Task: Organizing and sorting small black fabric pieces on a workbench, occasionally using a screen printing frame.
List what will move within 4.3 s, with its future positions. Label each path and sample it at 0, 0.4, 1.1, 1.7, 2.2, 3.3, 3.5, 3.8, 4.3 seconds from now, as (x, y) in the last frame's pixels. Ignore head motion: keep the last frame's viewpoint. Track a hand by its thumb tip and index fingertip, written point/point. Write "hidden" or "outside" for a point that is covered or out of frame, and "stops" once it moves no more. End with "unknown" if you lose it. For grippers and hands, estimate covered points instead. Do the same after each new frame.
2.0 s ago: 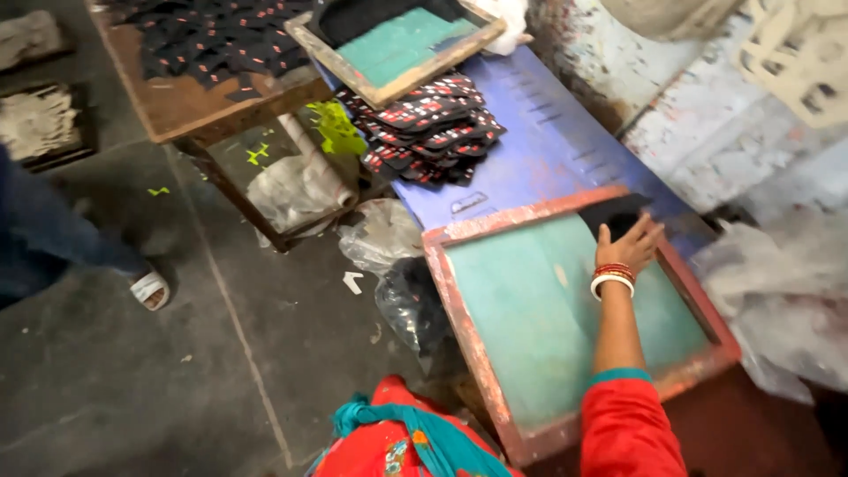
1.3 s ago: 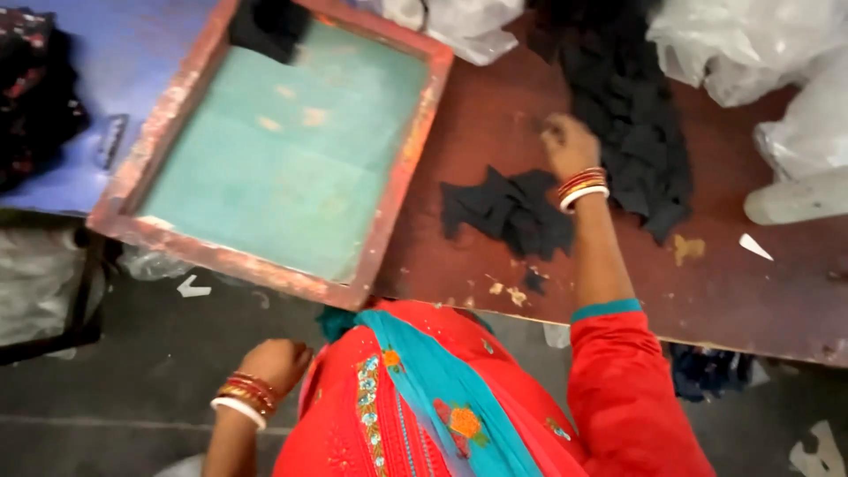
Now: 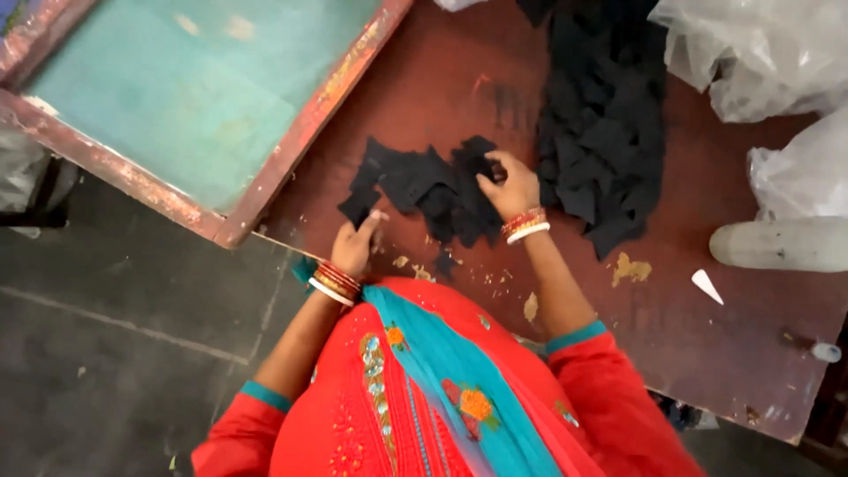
bundle of black fabric pieces: (359, 204) (359, 199) (361, 212) (333, 187) (338, 185) (404, 193) (382, 176) (357, 173) (435, 221)
left hand: (376, 217)/(383, 230) (375, 209)/(388, 223) (373, 219)/(386, 240) (346, 187)/(353, 201) (354, 191)/(359, 205) (409, 200)/(419, 209) (402, 194)/(400, 207) (382, 186)/(380, 199) (439, 255)/(457, 228)
right hand: (475, 187)/(483, 163) (455, 197)/(466, 179) (400, 221)/(405, 210) (441, 173)/(460, 156) (462, 179)/(476, 165) (481, 216)/(482, 175) (484, 221)/(498, 174) (480, 212)/(499, 180) (455, 236)/(439, 205)

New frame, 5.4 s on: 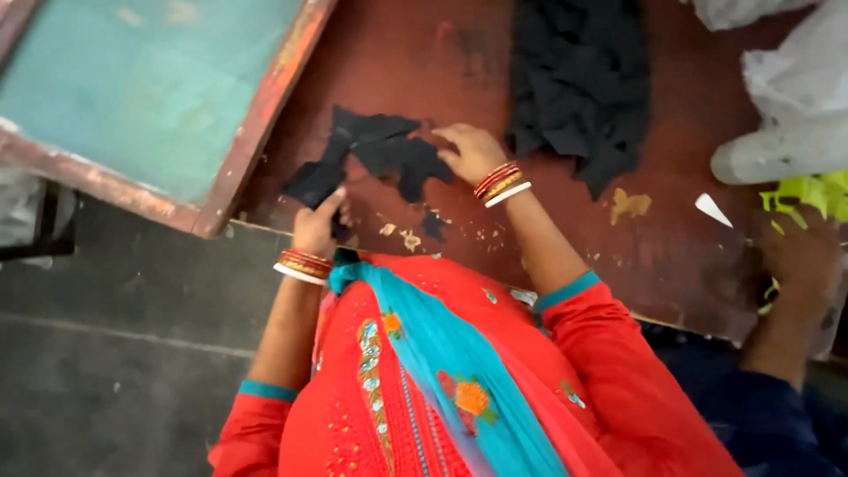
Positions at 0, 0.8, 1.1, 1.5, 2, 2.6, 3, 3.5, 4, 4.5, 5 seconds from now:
bundle of black fabric pieces: (315, 183) (359, 198) (390, 221) (320, 218) (333, 212) (244, 183) (228, 176) (245, 179) (283, 181) (332, 175) (381, 164)
left hand: (340, 192)/(340, 200) (381, 210)/(373, 226) (386, 237)/(392, 233) (349, 234)/(349, 226) (361, 237)/(357, 220) (279, 194)/(274, 190) (263, 190)/(261, 179) (273, 193)/(273, 200) (285, 198)/(305, 192) (341, 205)/(344, 195) (359, 200)/(328, 128)
right hand: (441, 157)/(437, 130) (462, 178)/(469, 155) (418, 227)/(415, 209) (405, 206)/(409, 174) (368, 190)/(365, 175) (336, 153)/(332, 129) (338, 150)/(331, 133) (340, 160)/(332, 143) (320, 181)/(312, 160) (357, 198)/(346, 204) (366, 189)/(373, 161)

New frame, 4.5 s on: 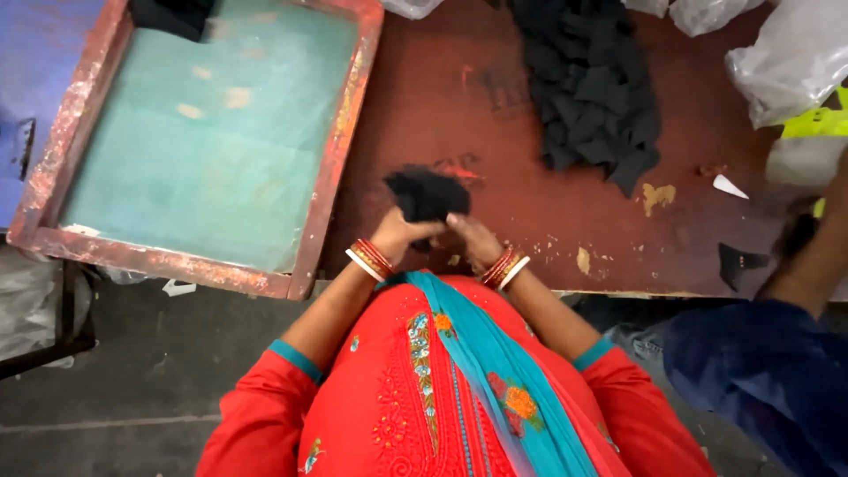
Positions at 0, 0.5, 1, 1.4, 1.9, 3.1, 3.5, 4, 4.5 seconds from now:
bundle of black fabric pieces: (427, 196) (477, 184) (460, 209) (471, 203) (474, 206) (161, 6) (165, 8) (156, 21) (156, 21)
left hand: (437, 223)/(437, 214) (459, 218)/(433, 152) (461, 223)/(459, 178) (472, 218)/(467, 160) (467, 225)/(465, 190) (117, 426)/(109, 417) (137, 402)/(127, 404) (163, 396)/(156, 388) (117, 351)/(116, 341)
right hand: (448, 216)/(435, 222) (470, 206)/(476, 181) (479, 228)/(478, 187) (469, 221)/(480, 181) (467, 229)/(474, 201) (139, 33)/outside (147, 26)/outside (141, 47)/(166, 2) (194, 99)/(203, 54)

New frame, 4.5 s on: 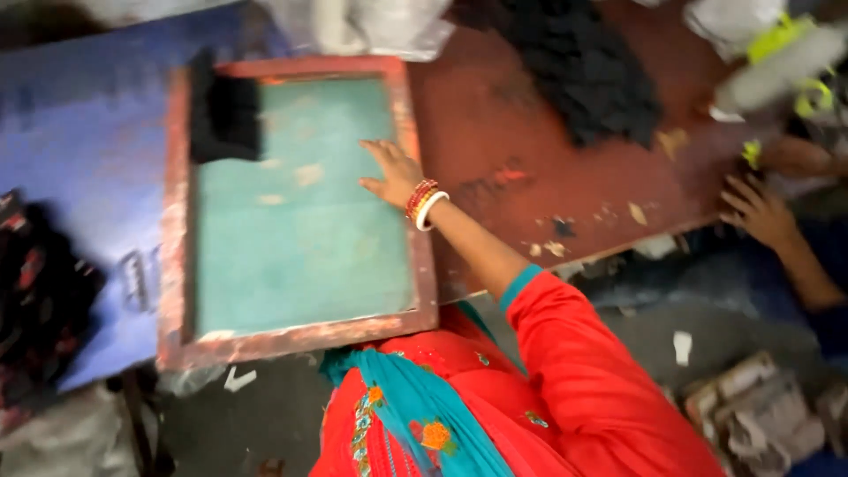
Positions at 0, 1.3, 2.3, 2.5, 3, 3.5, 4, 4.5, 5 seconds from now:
translucent plastic bottle: (775, 69) (775, 69) (775, 69) (775, 69) (775, 69) (775, 69) (775, 69) (775, 81) (733, 85)
small brown glue applicator: (843, 106) (843, 106) (843, 106) (843, 106) (843, 106) hidden hidden hidden outside
neon green cutout scrap: (788, 46) (788, 46) (788, 46) (788, 46) (788, 46) (788, 46) outside outside (847, 28)
cluster of black fabric cutouts: hidden hidden (721, 112) (723, 118) (746, 101) (776, 95) stops
left hand: (290, 446)/(279, 437) (483, 323)/(483, 316) (507, 274)/(504, 265) (515, 266)/(509, 254) (547, 251)/(541, 242) (560, 245)/(552, 231) (708, 173)/(712, 157) outside (831, 81)/outside
right hand: (361, 180)/(361, 138) (676, 138)/(672, 130) (600, 128)/(620, 93) (597, 168)/(612, 130) (618, 161)/(626, 128) (774, 81)/(762, 72) outside outside outside

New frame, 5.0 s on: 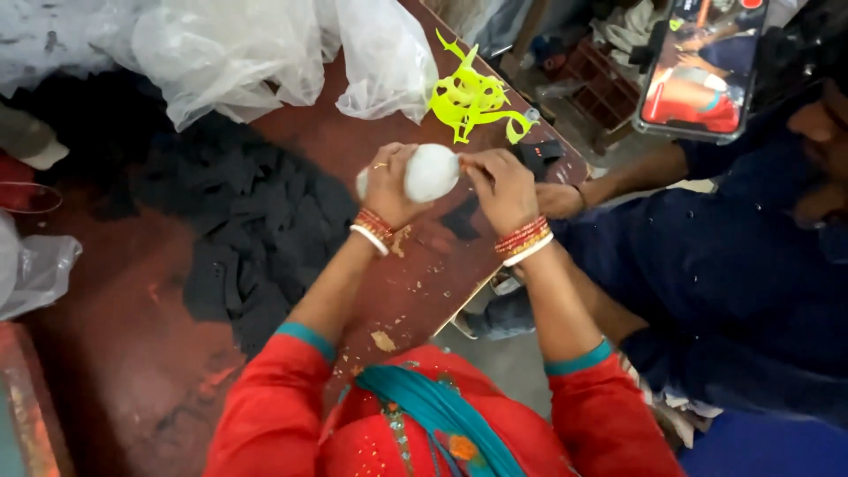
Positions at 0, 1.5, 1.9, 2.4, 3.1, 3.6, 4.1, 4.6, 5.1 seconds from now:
translucent plastic bottle: (421, 174) (400, 178) (398, 204) stops
small brown glue applicator: (461, 160) hidden hidden (344, 305) (323, 338) (256, 383) (220, 379) (234, 373) (221, 393)
cluster of black fabric cutouts: (262, 322) (262, 322) (262, 322) (293, 328) (239, 353) (207, 384) (213, 382) (218, 373) (212, 372)
left hand: (431, 197)/(415, 144) (422, 185)/(387, 150) (295, 252)/(284, 240) (323, 348)/(294, 309) (308, 399)/(309, 366) (199, 467)/(191, 463) (233, 432)/(231, 406) (258, 413)/(215, 404) (255, 406)/(234, 403)
right hand: (469, 168)/(465, 159) (410, 151)/(410, 149) (418, 157)/(419, 153) (362, 295)/(356, 288) (351, 318)/(346, 311) (296, 352)/(289, 346) (256, 349)/(248, 344) (256, 352)/(246, 352) (247, 380)/(235, 382)

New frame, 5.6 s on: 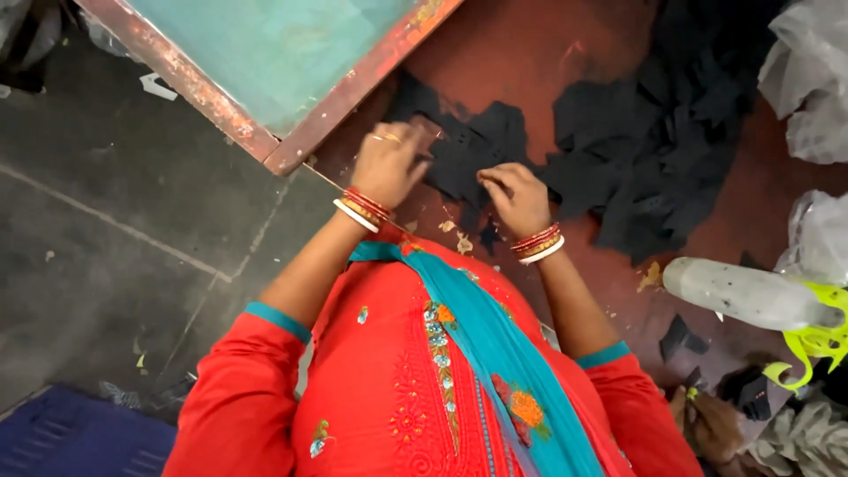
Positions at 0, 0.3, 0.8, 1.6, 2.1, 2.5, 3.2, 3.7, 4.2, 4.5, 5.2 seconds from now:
small brown glue applicator: (481, 176) (484, 171) (480, 180) (504, 192) (479, 180) (485, 193) (497, 192) (505, 191) (516, 188) (499, 177) (521, 175)
cluster of black fabric cutouts: (477, 148) (477, 148) (477, 148) (477, 148) (477, 148) (477, 148) (477, 148) (514, 157) (507, 153) (508, 148) (492, 178)
left hand: (422, 162)/(413, 121) (445, 180)/(448, 151) (433, 199)/(435, 173) (439, 146)/(447, 112) (451, 187)/(450, 164) (450, 185)/(449, 163) (457, 211)/(447, 196) (472, 191)/(478, 165) (472, 186)/(483, 165) (474, 185)/(478, 166) (468, 150)/(474, 145)
right hand: (487, 179)/(484, 171) (489, 177)/(487, 168) (486, 186)/(483, 178) (508, 196)/(506, 188) (485, 183)/(484, 175) (493, 197)/(491, 189) (476, 211)/(473, 201) (512, 197)/(510, 189) (520, 192)/(522, 184) (501, 184)/(501, 179) (525, 178)/(524, 170)

